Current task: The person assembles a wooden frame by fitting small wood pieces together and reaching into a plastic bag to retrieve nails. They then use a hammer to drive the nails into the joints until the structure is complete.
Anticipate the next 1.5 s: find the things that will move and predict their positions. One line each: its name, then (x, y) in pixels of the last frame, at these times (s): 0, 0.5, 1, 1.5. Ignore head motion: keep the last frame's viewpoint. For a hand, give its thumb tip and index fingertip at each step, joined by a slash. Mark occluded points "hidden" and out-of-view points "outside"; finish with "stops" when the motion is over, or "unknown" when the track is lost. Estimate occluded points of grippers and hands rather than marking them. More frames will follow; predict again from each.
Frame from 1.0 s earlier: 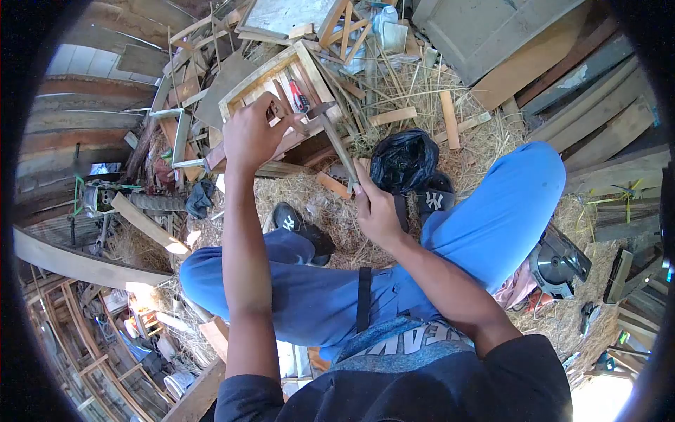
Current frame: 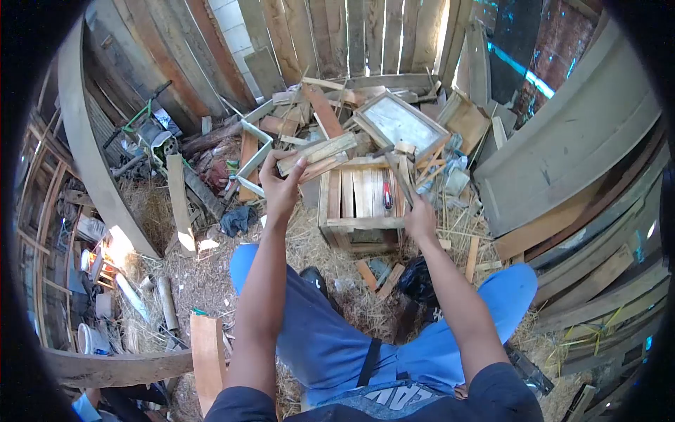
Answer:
small wooden frame: (320, 151) (359, 181) (397, 184) (406, 174)
hammer with wooden handle: (403, 183) (400, 196) (407, 196) (407, 196)
left hand: (303, 156)/(297, 153) (304, 172)/(314, 180) (349, 164)/(353, 156) (385, 182)/(378, 176)
right hand: (410, 200)/(412, 183) (402, 186)/(402, 177) (430, 179)/(430, 176) (440, 184)/(447, 172)

